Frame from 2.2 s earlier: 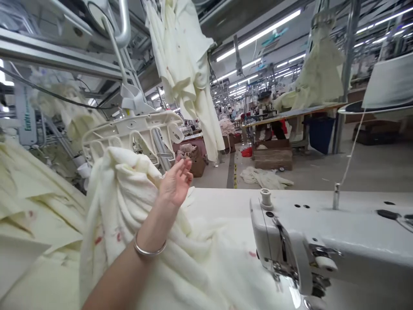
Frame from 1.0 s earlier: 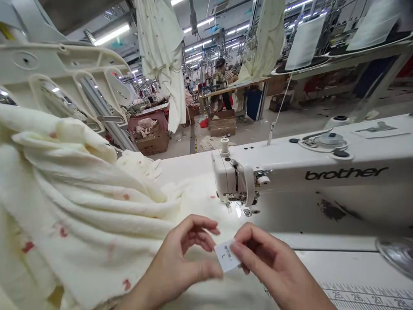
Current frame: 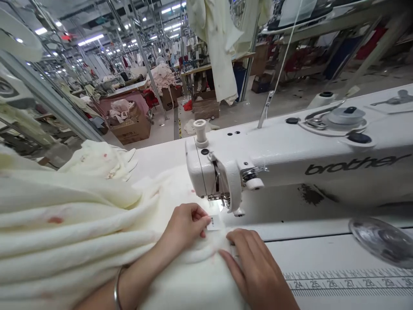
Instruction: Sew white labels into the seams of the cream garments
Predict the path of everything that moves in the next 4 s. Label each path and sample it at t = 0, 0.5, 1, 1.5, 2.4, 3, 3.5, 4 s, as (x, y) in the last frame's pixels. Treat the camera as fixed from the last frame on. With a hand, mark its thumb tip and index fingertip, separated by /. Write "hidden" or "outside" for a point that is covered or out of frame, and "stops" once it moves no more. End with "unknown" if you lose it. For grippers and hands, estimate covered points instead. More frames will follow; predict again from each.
cream garment with pink print: (116, 237) (130, 225) (121, 229) (123, 229) (123, 221) stops
left hand: (209, 218)/(208, 223) (211, 218)/(209, 226) (204, 233)/(214, 221) (199, 245)/(220, 229) (195, 238)/(213, 225) (193, 232)/(210, 221) (194, 231)/(209, 219) (193, 226)/(210, 215)
right hand: (228, 247)/(226, 238) (227, 246)/(220, 228) stops

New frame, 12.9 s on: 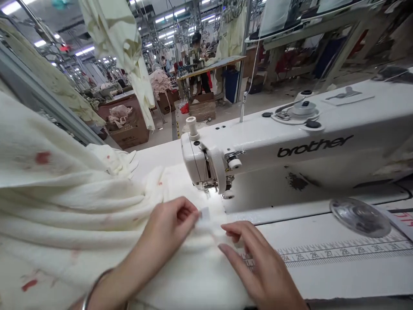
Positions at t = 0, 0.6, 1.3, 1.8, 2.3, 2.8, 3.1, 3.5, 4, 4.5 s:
small white label: (204, 216) (208, 210) (215, 211) (214, 212) (215, 211) hidden hidden hidden hidden hidden
cream garment with pink print: (103, 220) (122, 218) (133, 215) (132, 217) (131, 219) (131, 217) (128, 210) stops
left hand: (201, 213)/(198, 220) (202, 203)/(201, 208) (210, 211)/(210, 215) (204, 208)/(207, 201) (207, 240)/(217, 217) (208, 240)/(219, 219) (204, 228)/(213, 210) (200, 226)/(210, 208) (199, 220)/(209, 205) (199, 214)/(205, 204)
right hand: (225, 242)/(221, 235) (227, 230)/(227, 236) (225, 233)/(220, 215) (226, 232)/(220, 215) (226, 231)/(221, 215) (235, 214)/(224, 206) unknown

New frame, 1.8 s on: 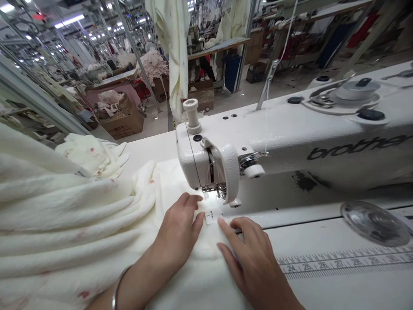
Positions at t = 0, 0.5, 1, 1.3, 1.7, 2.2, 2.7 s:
cream garment with pink print: (113, 228) (112, 231) (114, 227) (110, 218) stops
left hand: (201, 212)/(204, 203) (204, 248)/(216, 222) (205, 248)/(217, 224) (200, 234)/(210, 214) (196, 231)/(208, 211) (194, 226)/(206, 208) (195, 218)/(202, 205)
right hand: (226, 241)/(219, 220) (226, 240)/(221, 220) (237, 221)/(224, 210) unknown

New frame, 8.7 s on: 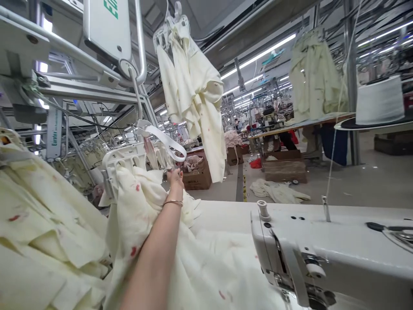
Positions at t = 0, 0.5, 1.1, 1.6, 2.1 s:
small white label: hidden (190, 163) outside outside outside
left hand: (174, 164)/(173, 164) (189, 168)/(192, 167) outside outside outside

